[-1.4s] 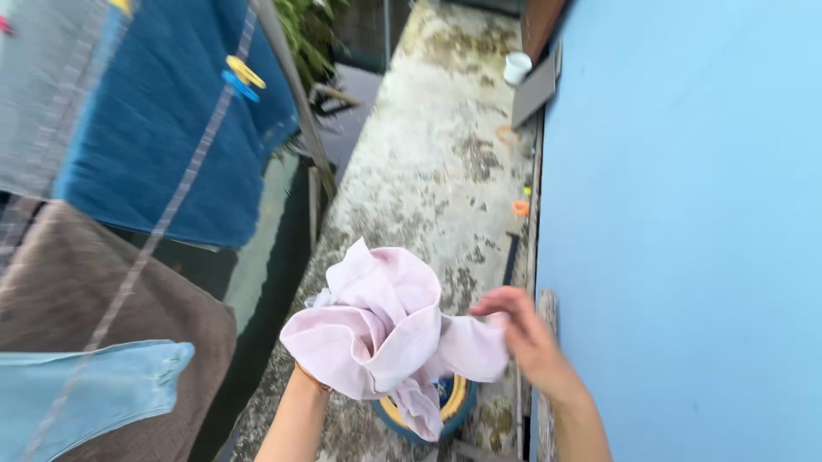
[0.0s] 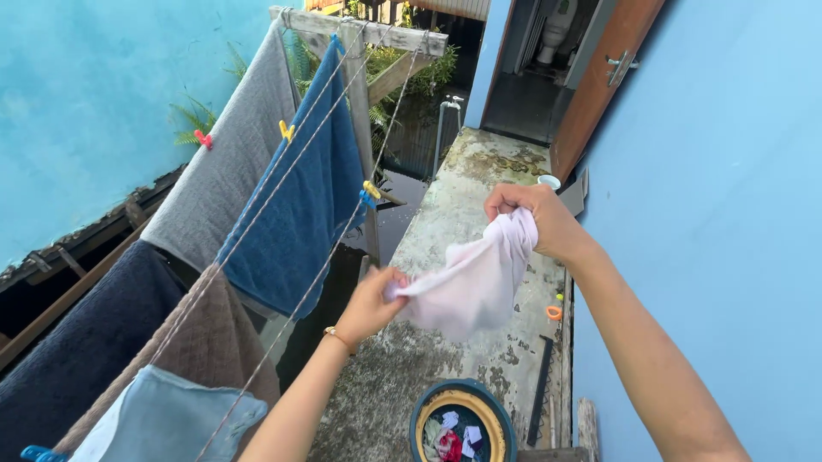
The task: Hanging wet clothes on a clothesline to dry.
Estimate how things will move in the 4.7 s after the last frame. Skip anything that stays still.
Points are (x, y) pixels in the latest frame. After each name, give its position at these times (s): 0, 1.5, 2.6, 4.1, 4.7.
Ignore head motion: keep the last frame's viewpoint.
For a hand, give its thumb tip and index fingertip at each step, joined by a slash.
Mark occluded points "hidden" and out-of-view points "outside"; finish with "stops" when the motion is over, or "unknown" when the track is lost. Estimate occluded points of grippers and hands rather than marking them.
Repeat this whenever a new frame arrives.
pale pink T-shirt: (469, 282) (426, 296) (416, 352) (308, 282) (308, 292)
left hand: (409, 302)/(403, 284) (359, 282)/(347, 274) (353, 378)/(346, 370) (242, 355)/(224, 322) (260, 377)/(263, 361)
right hand: (494, 236)/(497, 223) (450, 202)/(453, 209) (423, 295)/(414, 284) (298, 206)/(291, 195) (334, 190)/(324, 190)

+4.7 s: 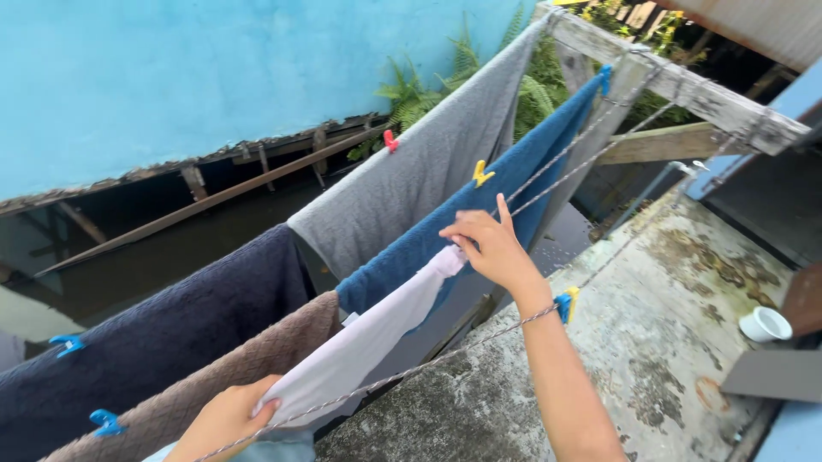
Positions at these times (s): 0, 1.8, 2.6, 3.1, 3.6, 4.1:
pale pink T-shirt: (366, 344) (418, 341) (588, 171) (553, 164) (530, 184) (544, 159)
left hand: (278, 401)/(293, 378) (381, 335)/(384, 313) (468, 232)/(477, 195) (469, 198)/(484, 185) (447, 221)/(428, 239) (417, 265)/(403, 248)

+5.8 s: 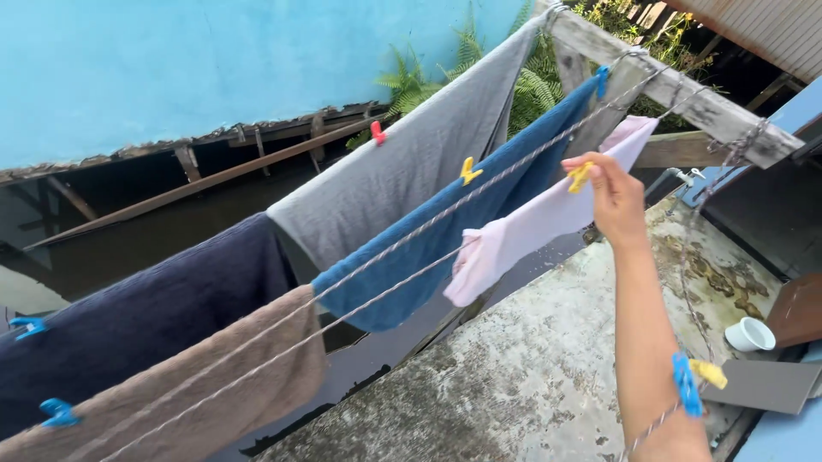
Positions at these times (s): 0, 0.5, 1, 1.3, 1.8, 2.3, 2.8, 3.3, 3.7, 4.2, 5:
light blue denim shorts: hidden hidden (293, 438) (353, 360) (374, 331) (350, 367) (366, 349) (352, 364) (329, 378) stops
yellow clothespin: (579, 176) (554, 185) stops
right hand: (594, 165)/(579, 161) (519, 260)/(521, 241) (460, 367)/(410, 356) (464, 268)/(464, 243) (443, 273)/(424, 268) (464, 280)/(462, 280) (450, 274)/(462, 270) (421, 263)/(439, 241) (333, 336)/(348, 339) outside outside

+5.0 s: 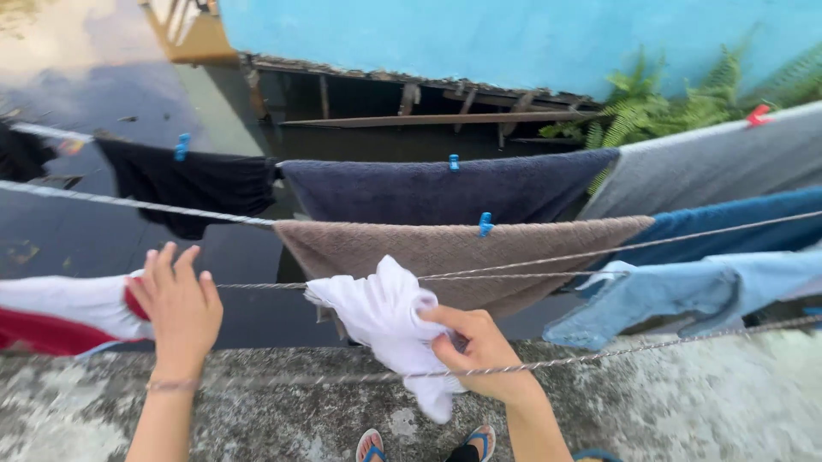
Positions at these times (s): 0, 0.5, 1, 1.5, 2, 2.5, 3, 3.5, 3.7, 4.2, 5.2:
small lavender-white garment: (392, 321) (574, 375) (646, 353) (609, 260) (602, 233) (578, 252) (573, 349) (505, 284) stops
red and white shirt: (71, 312) (71, 312) (71, 312) (71, 312) (71, 312) (71, 312) (71, 312) (71, 312) (121, 291) (152, 339) (87, 332)
red clothespin: (25, 288) (25, 288) (25, 288) (25, 288) (25, 288) (25, 288) (25, 288) (25, 288) (25, 288) (35, 292) (200, 312)
left hand: (220, 276)/(207, 253) (557, 378)/(563, 347) (610, 387)/(601, 350) (527, 272)/(528, 241) (493, 206)/(493, 174) (527, 310)/(495, 292) (511, 342)/(505, 335) (224, 414)/(209, 403) (137, 403)/(117, 393) outside unknown
right hand: (433, 335)/(420, 320) (611, 408)/(609, 376) (692, 369)/(678, 351) (665, 259)/(657, 244) (611, 236)/(624, 251) (622, 291)/(614, 276) (611, 332)/(602, 314) (411, 318)/(404, 317) (202, 284)/(190, 267) (54, 290)/(55, 274) (207, 305)/(223, 293)

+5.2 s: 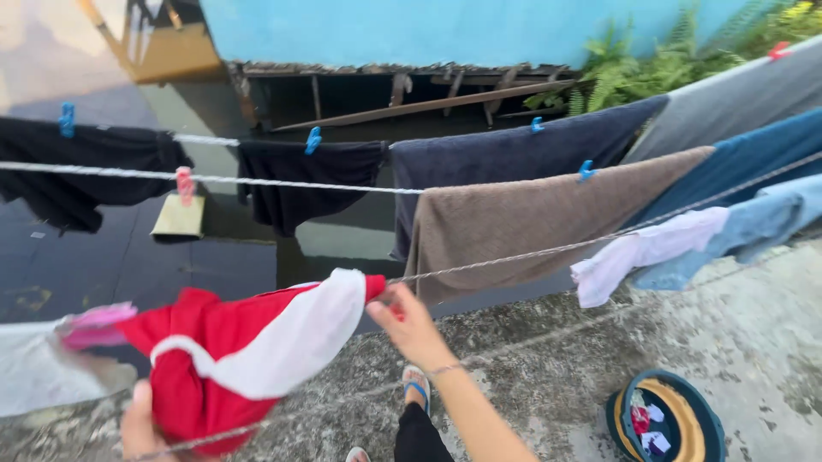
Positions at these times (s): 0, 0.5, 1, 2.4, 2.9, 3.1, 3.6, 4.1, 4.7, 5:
red and white shirt: (244, 353) (344, 351) (469, 377) (568, 307) (556, 339) (649, 364) (585, 300) (636, 327) (730, 317) (730, 317)
red clothespin: (396, 309) hidden hidden hidden hidden hidden hidden hidden outside outside
right hand: (373, 307)/(375, 297) (406, 383)/(412, 373) (529, 372)/(523, 370) (636, 280)/(620, 269) (665, 342)/(655, 336) (767, 369)/(767, 350) (678, 287)/(675, 284) (729, 291)/(745, 285) outside outside

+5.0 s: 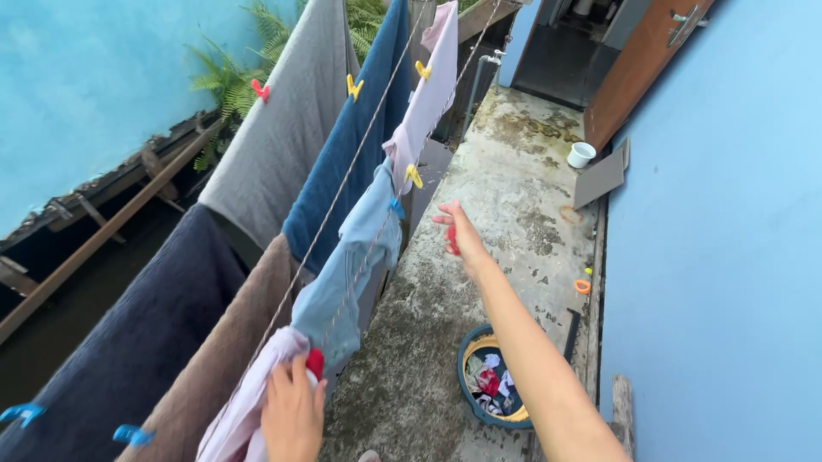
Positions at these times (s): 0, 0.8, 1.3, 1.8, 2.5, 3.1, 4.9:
light blue denim shorts: (349, 263) (349, 263) (373, 251) (386, 262) stops
small lavender-white garment: (250, 398) (250, 398) (250, 398) (250, 398) (306, 421) (285, 447) (285, 447)
red and white shirt: (313, 363) (313, 363) (313, 363) (313, 363) (313, 363) (313, 363) outside
yellow clothespin: (414, 176) (435, 204) (397, 208) (392, 218) (386, 231) stops
red clothespin: (452, 239) (453, 242) (417, 258) (375, 275) (267, 434) stops
blue clothespin: (397, 208) (397, 208) (397, 208) (397, 208) (397, 208) (397, 208) (440, 404)
left hand: (324, 387)/(302, 356) (363, 373)/(352, 355) (374, 255)/(365, 255) (318, 373)/(292, 356) (268, 451)/(262, 450) outside outside
right hand: (458, 203)/(441, 209) (449, 216)/(447, 230) (413, 222)/(406, 211) (387, 275)/(360, 267) (315, 391)/(256, 368) (455, 205)/(437, 225) (417, 408)/(422, 412)

